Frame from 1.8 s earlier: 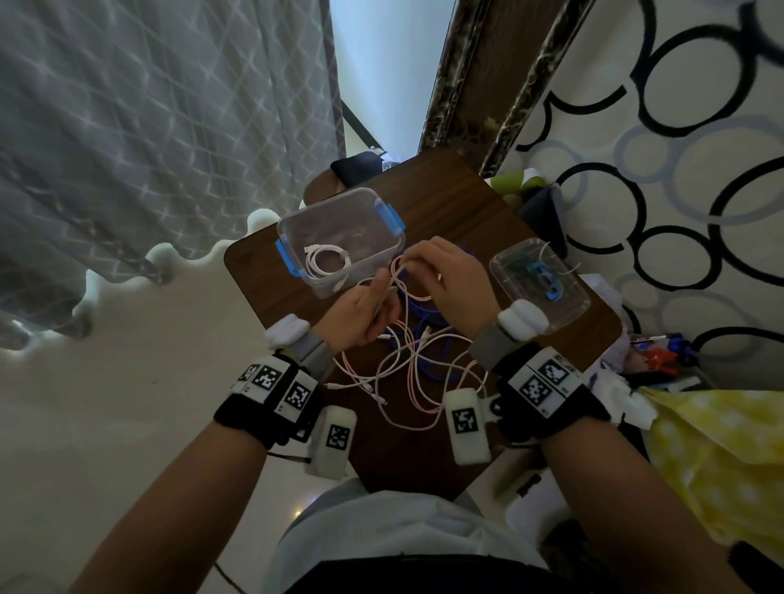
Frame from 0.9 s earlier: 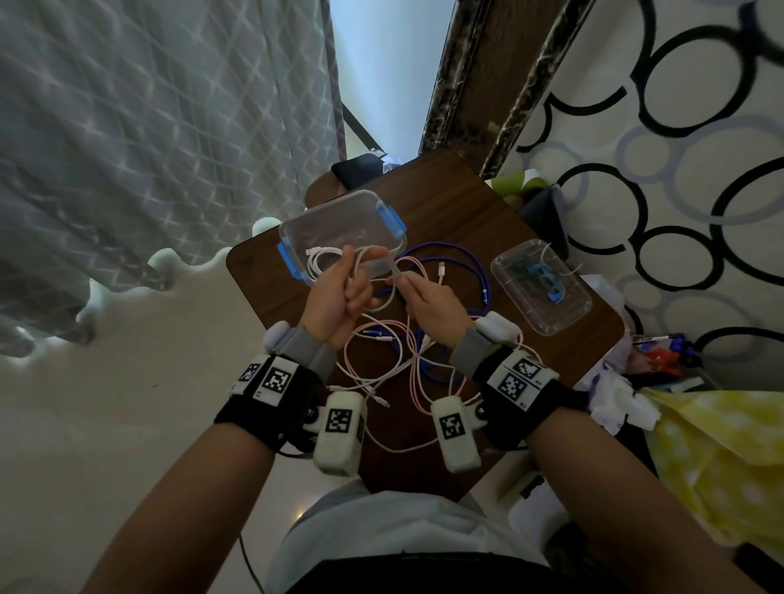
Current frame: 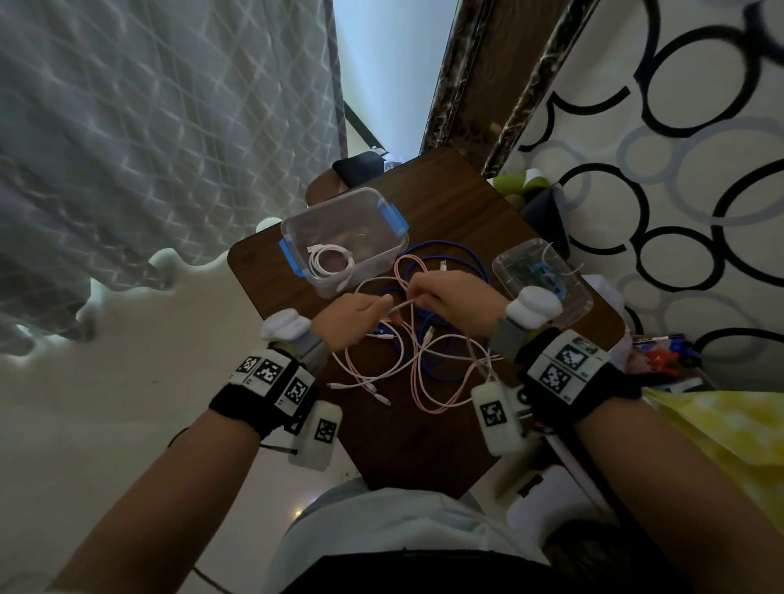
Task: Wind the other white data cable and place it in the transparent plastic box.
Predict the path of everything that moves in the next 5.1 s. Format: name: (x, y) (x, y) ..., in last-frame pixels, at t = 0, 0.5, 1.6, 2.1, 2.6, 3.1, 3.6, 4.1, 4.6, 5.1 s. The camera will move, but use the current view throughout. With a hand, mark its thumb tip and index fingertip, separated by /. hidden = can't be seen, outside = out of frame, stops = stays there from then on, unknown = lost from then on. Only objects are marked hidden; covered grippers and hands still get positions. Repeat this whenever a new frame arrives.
white data cable: (385, 301) (383, 298) (391, 309) (383, 271) (374, 274) (389, 295) (404, 319) (398, 306) (373, 273) (386, 294)
left hand: (392, 293)/(401, 318) (358, 268)/(368, 279) (392, 292)/(399, 315) (361, 242)/(376, 254) (392, 275)/(390, 285) (395, 284)/(402, 300) (405, 284)/(403, 316) (388, 269)/(387, 292) (375, 244)/(388, 246) (399, 296)/(390, 307)
right hand: (416, 293)/(411, 295) (408, 290)/(404, 285) (419, 289)/(418, 290) (417, 305)/(416, 314) (401, 316)/(402, 316) (415, 312)/(410, 308) (447, 279)/(452, 283) (424, 299)/(423, 262) (393, 346)/(397, 340) (438, 291)/(440, 329)

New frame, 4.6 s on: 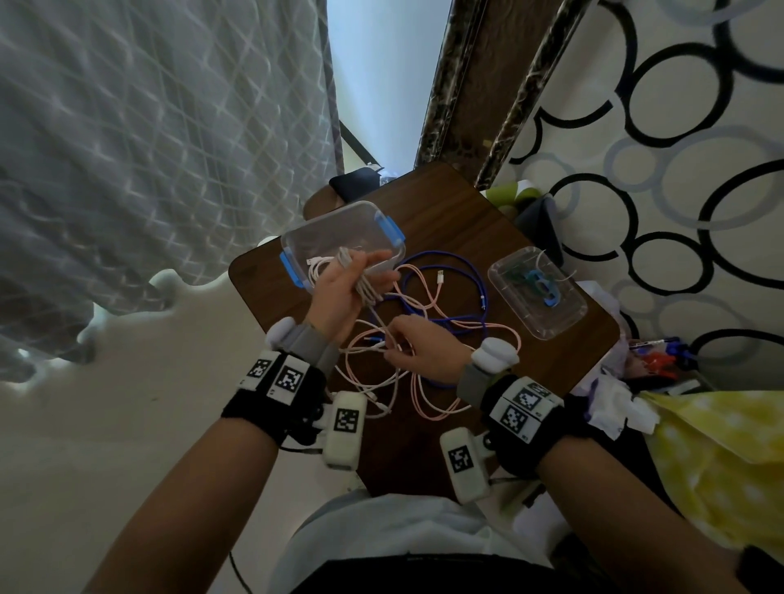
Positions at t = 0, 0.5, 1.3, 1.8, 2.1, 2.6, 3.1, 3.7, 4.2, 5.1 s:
white data cable: (360, 279) (374, 298) (374, 264) (376, 277) (367, 265) (370, 270) (378, 290) (359, 276) (335, 285) (356, 271)
left hand: (360, 251)/(372, 252) (388, 300)/(380, 312) (385, 276)/(376, 304) (392, 280)/(390, 297) (377, 260)/(381, 280) (382, 261)/(385, 284) (379, 261)/(380, 283) (371, 265)/(375, 288) (344, 260)/(349, 283) (351, 243)/(363, 242)
right hand: (385, 350)/(389, 344) (425, 293)/(429, 330) (396, 304)/(385, 275) (424, 276)/(414, 269) (449, 286)/(434, 279) (415, 299)/(399, 274) (400, 296)/(395, 278) (392, 299)/(393, 305) (443, 299)/(441, 298) (394, 320)/(382, 306)

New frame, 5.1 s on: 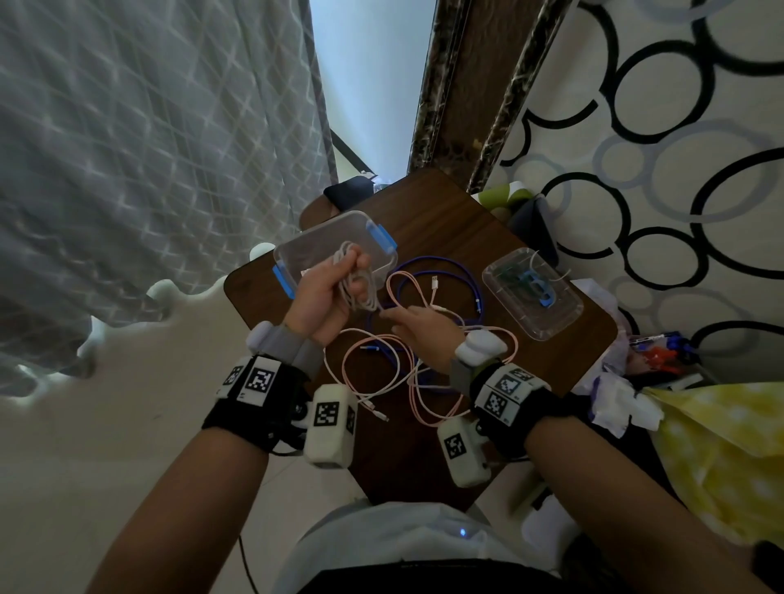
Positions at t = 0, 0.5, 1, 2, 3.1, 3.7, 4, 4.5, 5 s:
white data cable: (356, 278) (351, 287) (372, 317) (349, 286) (393, 329) (367, 306) (347, 302) (387, 335) (401, 342)
left hand: (352, 251)/(364, 250) (370, 302)/(375, 282) (389, 336)/(392, 324) (364, 272)/(362, 260) (404, 319)/(417, 322) (373, 279)/(385, 277) (346, 274)/(357, 266) (386, 293)/(420, 302) (417, 323)/(428, 333)
right hand: (394, 327)/(382, 313) (385, 339)/(383, 336) (422, 281)/(427, 281) (388, 348)/(375, 331) (411, 291)/(412, 286) (383, 345)/(378, 326) (378, 351)/(367, 345) (405, 296)/(394, 307) (410, 296)/(422, 303)

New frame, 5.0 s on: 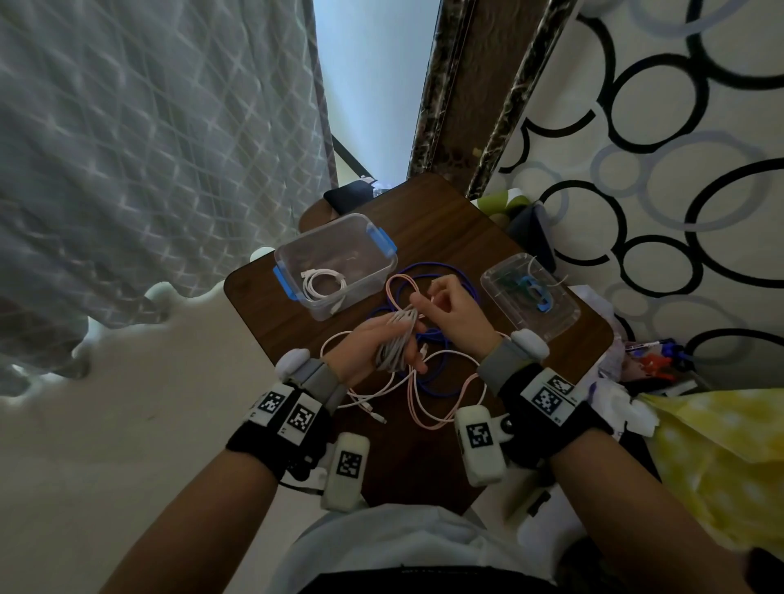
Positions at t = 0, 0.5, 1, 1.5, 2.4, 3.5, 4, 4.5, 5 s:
white data cable: (397, 337) (393, 327) (420, 330) (493, 340) (541, 335) (440, 347) (415, 316) (418, 300) (458, 328)
green velcro strap: (529, 287) (529, 287) (529, 287) (529, 287) (529, 287) (529, 287) (515, 255) (556, 264) (578, 336)
left hand: (413, 318)/(425, 328) (402, 307)/(419, 303) (399, 292)/(422, 319) (480, 302)/(504, 326) (519, 297)/(546, 328) (435, 310)/(441, 333) (404, 289)/(410, 305) (409, 278)/(420, 290) (466, 327)/(471, 321)
right hand: (406, 291)/(419, 297) (415, 324)/(399, 314) (440, 305)/(420, 302) (491, 305)/(485, 312) (538, 304)/(531, 313) (453, 300)/(446, 322) (489, 273)/(494, 257) (498, 263)/(496, 261) (463, 295)/(462, 294)

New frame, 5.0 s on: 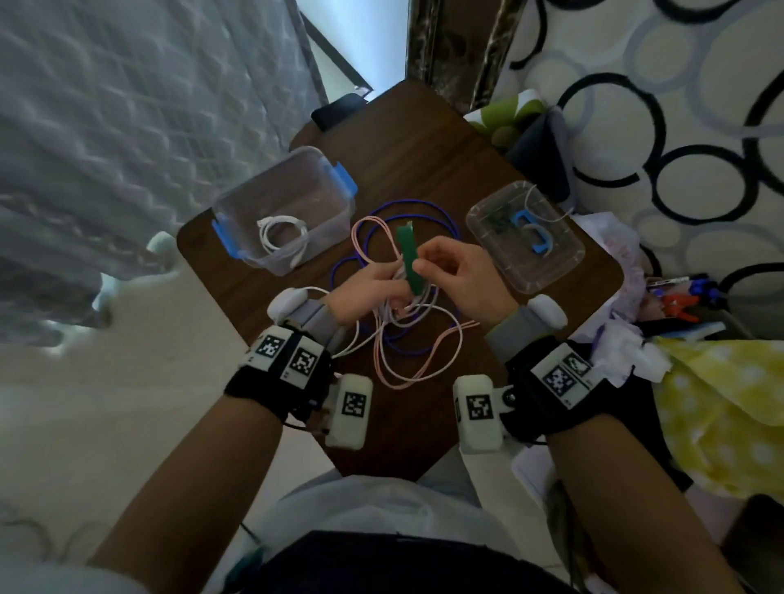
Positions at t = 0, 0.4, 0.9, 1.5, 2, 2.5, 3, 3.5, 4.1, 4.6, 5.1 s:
white data cable: (409, 296) (401, 316) (405, 320) (408, 331) (410, 319) (418, 323) (410, 322) (413, 333) (407, 331) (391, 326) (393, 325)
green velcro strap: (409, 257) (394, 272) (399, 270) (411, 276) (402, 268) (418, 273) (410, 276) (407, 318) (399, 305) (389, 295) (388, 296)
left hand: (416, 294)/(421, 288) (404, 295)/(407, 302) (411, 302)/(410, 308) (419, 313)/(425, 308) (396, 286)/(417, 289) (406, 294)/(411, 276) (414, 291)/(400, 266) (414, 299)/(402, 280) (401, 300)/(401, 271) (386, 294)/(384, 264) (389, 300)/(386, 283)
right hand: (412, 263)/(412, 262) (394, 266)/(392, 265) (404, 265)/(400, 269) (407, 280)/(409, 279) (399, 286)/(405, 283) (414, 292)/(421, 293) (410, 281)/(418, 272) (405, 294)/(410, 296) (401, 311)/(400, 296) (392, 300)/(396, 301) (390, 306)/(392, 312)

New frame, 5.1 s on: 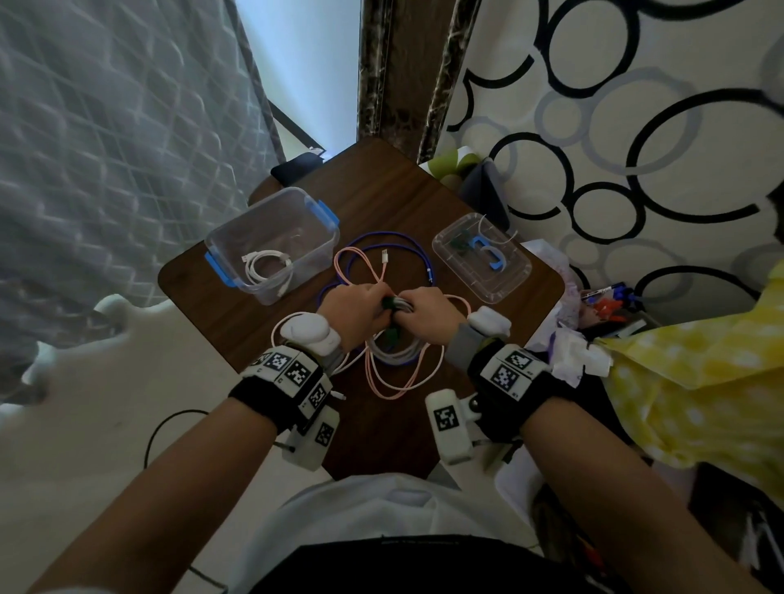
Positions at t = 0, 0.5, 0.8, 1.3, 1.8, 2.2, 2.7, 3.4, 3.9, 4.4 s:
white data cable: (396, 331) (397, 336) (407, 342) (399, 330) (396, 337) (417, 333) (367, 318) (306, 253) stops
green velcro strap: (390, 304) (379, 321) (404, 316) (407, 309) (392, 302) (420, 284) (366, 289) (303, 233) (302, 232) (310, 232)
left hand: (393, 306)/(391, 289) (386, 312)/(393, 293) (397, 319)/(407, 301) (395, 298)/(403, 294) (385, 303)/(387, 308) (414, 326)/(411, 305) (363, 297)/(357, 285) (301, 232)/(307, 228) stops
right hand: (393, 311)/(395, 317) (387, 307)/(385, 320) (399, 314)/(402, 328) (401, 304)/(396, 307) (394, 320)/(386, 303) (419, 297)/(417, 297) (363, 276)/(364, 278) (307, 246)/(305, 223) (305, 223)/(305, 223) (323, 217)/(323, 216)

